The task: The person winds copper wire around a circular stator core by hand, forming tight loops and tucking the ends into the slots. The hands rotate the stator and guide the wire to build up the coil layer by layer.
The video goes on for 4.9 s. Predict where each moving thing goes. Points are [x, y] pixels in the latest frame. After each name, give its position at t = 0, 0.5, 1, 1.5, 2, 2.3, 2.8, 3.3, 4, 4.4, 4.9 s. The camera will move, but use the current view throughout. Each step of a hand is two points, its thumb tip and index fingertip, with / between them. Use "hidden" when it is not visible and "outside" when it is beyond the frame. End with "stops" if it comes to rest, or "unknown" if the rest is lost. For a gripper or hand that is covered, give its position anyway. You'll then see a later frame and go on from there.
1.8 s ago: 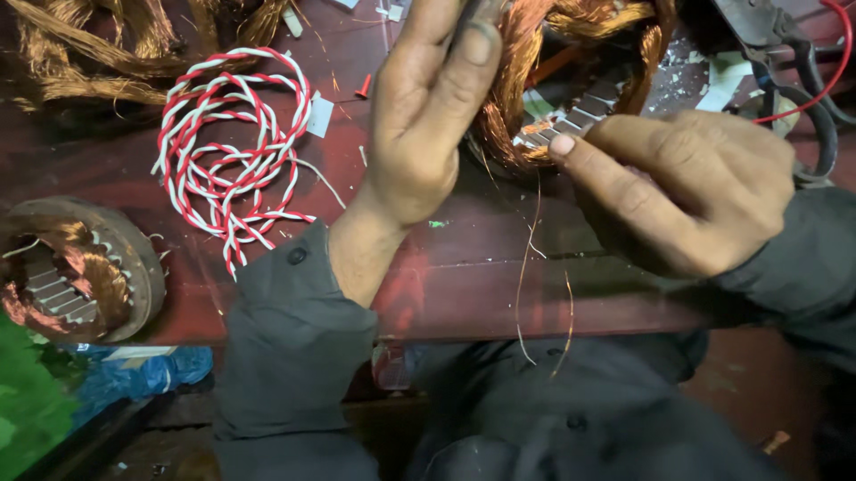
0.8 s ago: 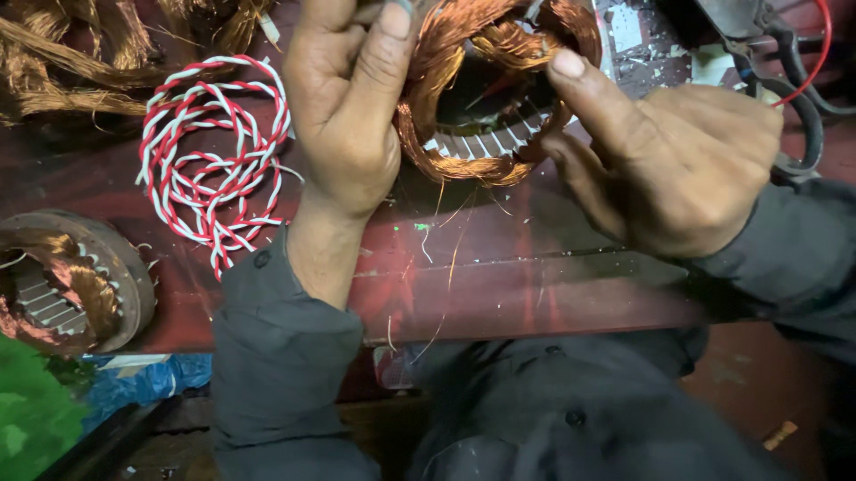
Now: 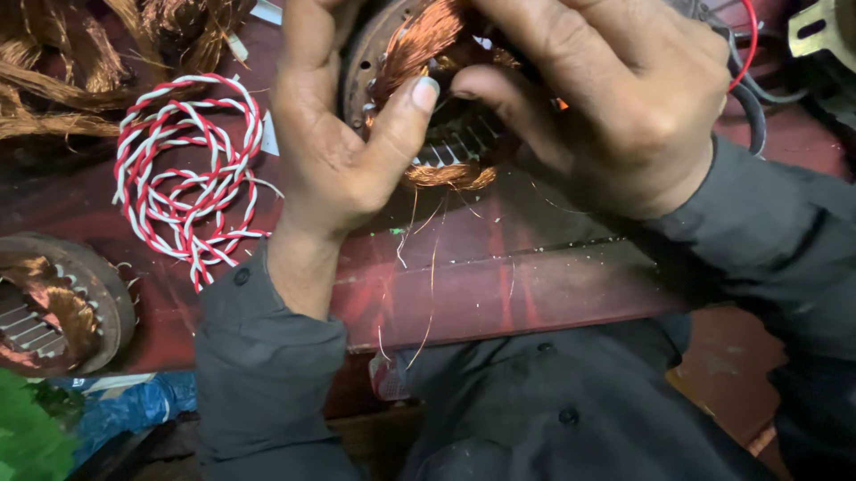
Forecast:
left hand: [425, 85]/outside [428, 89]/outside [429, 89]/[396, 14] [424, 74]/[401, 11] [422, 65]/[402, 10] [432, 63]/[395, 11] [446, 48]/[388, 23] [374, 25]/[392, 19] [315, 25]/[409, 23] [300, 16]/[396, 15] [302, 18]/[404, 7]
right hand: [521, 98]/[516, 13] [537, 82]/[513, 16] [542, 69]/[517, 7] [543, 80]/[522, 23] [515, 97]/[491, 61] [504, 109]/[482, 70] [507, 109]/[474, 79] [507, 111]/[480, 77] [521, 147]/[468, 123] [474, 154]/[426, 163] [476, 153]/[429, 162]

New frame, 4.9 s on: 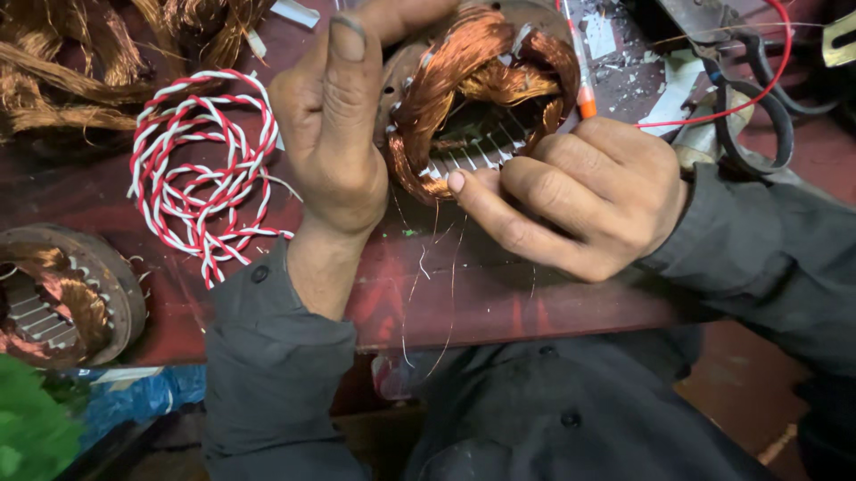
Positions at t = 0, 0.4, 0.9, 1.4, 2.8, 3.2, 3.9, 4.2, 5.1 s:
left hand: [340, 35]/[435, 24] [343, 41]/[439, 29] [367, 50]/[438, 30] [357, 59]/[425, 58] [360, 80]/[418, 79] [359, 73]/[416, 88] [390, 62]/[421, 71] [386, 57]/[417, 70] [390, 62]/[424, 57]
right hand: [496, 170]/[451, 178] [499, 168]/[446, 176] [489, 149]/[411, 174] [495, 130]/[412, 132] [482, 160]/[439, 138] [478, 150]/[431, 128] [475, 149]/[460, 121] [481, 149]/[455, 127] [481, 125]/[439, 126]

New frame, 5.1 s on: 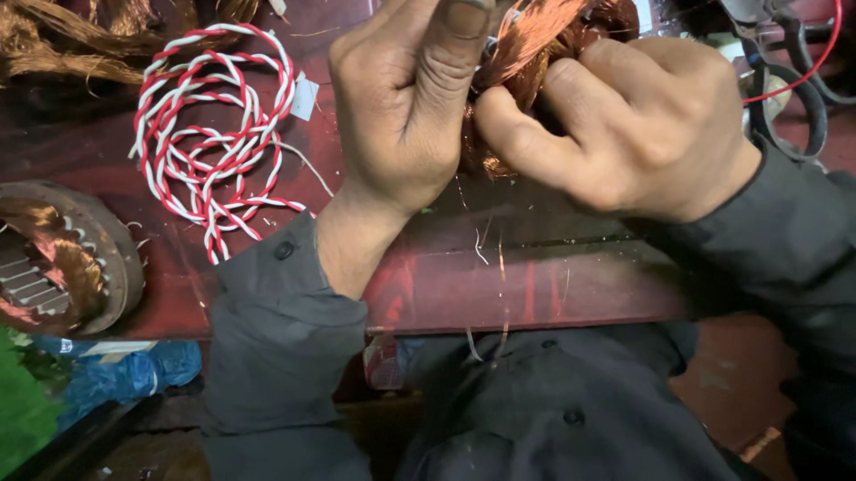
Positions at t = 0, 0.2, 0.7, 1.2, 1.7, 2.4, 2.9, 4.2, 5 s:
stator core with copper coil windings: [548, 64] [550, 63] [542, 67] [546, 45] [542, 59] [546, 56] [550, 59] [549, 65] [527, 61]
left hand: [466, 13]/[483, 16] [469, 12]/[481, 17] [462, 8]/outside [478, 9]/outside [505, 20]/outside [494, 11]/outside [492, 14]/outside [503, 15]/outside outside
right hand: [529, 98]/[487, 96] [531, 95]/[494, 95] [560, 125]/[581, 100] [527, 152]/[509, 125] [531, 172]/[510, 139] [534, 168]/[506, 122] [524, 189]/[527, 163] [515, 193]/[544, 163] [603, 147]/[581, 96]

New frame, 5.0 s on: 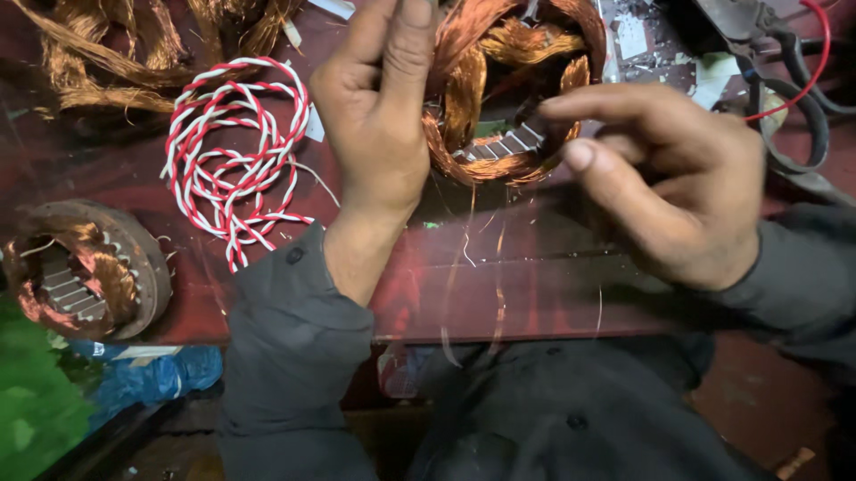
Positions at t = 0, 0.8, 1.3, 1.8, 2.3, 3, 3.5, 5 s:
stator core with copper coil windings: [511, 77] [524, 85] stops
left hand: [422, 14]/outside [440, 26]/[466, 15] [439, 37]/[463, 14] [437, 34]/[462, 21] [435, 44]/[458, 33] [423, 30]/[454, 24] [416, 30]/[444, 30] [432, 31]/[459, 17]
right hand: [583, 153]/[562, 108] [498, 194]/[492, 151] [501, 192]/[497, 145] [502, 170]/[498, 132] [501, 177]/[501, 132] [546, 189]/[555, 163] [541, 207]/[530, 171] [503, 205]/[514, 174]

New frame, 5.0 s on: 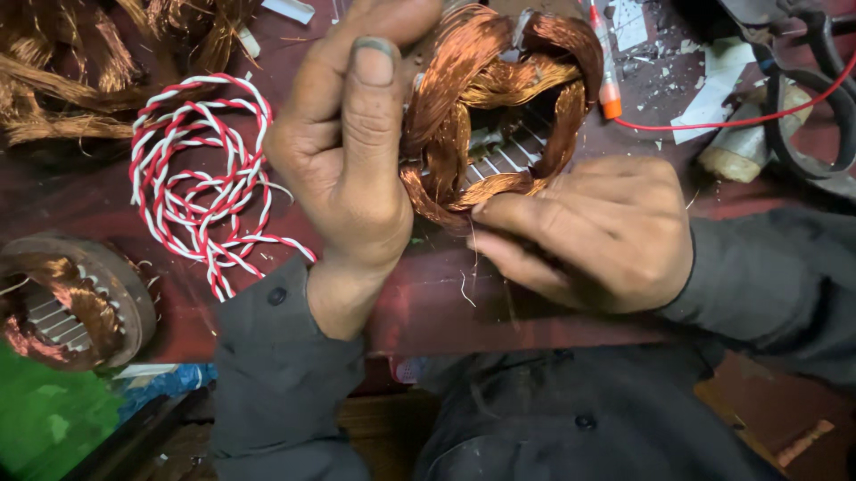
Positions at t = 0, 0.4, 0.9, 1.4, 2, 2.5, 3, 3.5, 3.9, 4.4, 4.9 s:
left hand: [373, 51]/[409, 25] [380, 60]/[412, 36] [379, 59]/[415, 52] [383, 58]/[419, 37] [377, 67]/[407, 44] [368, 41]/[387, 17] [357, 41]/[378, 18] [358, 40]/[375, 8] [357, 36]/[387, 21] [348, 38]/[379, 21] [351, 31]/[389, 31]
right hand: [485, 239]/[494, 208] [499, 268]/[494, 259] [542, 299]/[507, 269] [572, 283]/[502, 128] [623, 299]/[567, 247] [743, 214]/[702, 206] [848, 164]/[789, 151] [851, 84]/[783, 147] [814, 110]/[744, 159] [652, 259]/[645, 216] [557, 227]/[532, 192]

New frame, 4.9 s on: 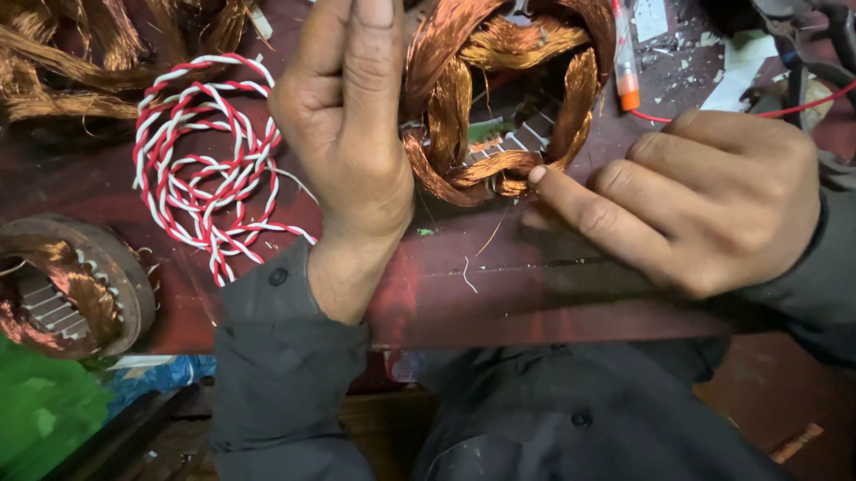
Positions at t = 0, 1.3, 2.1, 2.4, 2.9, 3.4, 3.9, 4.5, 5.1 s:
left hand: [377, 6]/[411, 11] [380, 11]/outside [463, 50]/[440, 14] [500, 87]/outside [442, 107]/outside [422, 118]/outside [429, 113]/outside [424, 104]/outside [412, 106]/outside
right hand: [562, 205]/[540, 168] [626, 204]/[622, 173] [543, 306]/[508, 289] [631, 185]/[618, 124] [689, 129]/[706, 72] [664, 120]/[681, 109] [562, 266]/[608, 215] [545, 225]/[608, 218] [659, 287]/[673, 258]

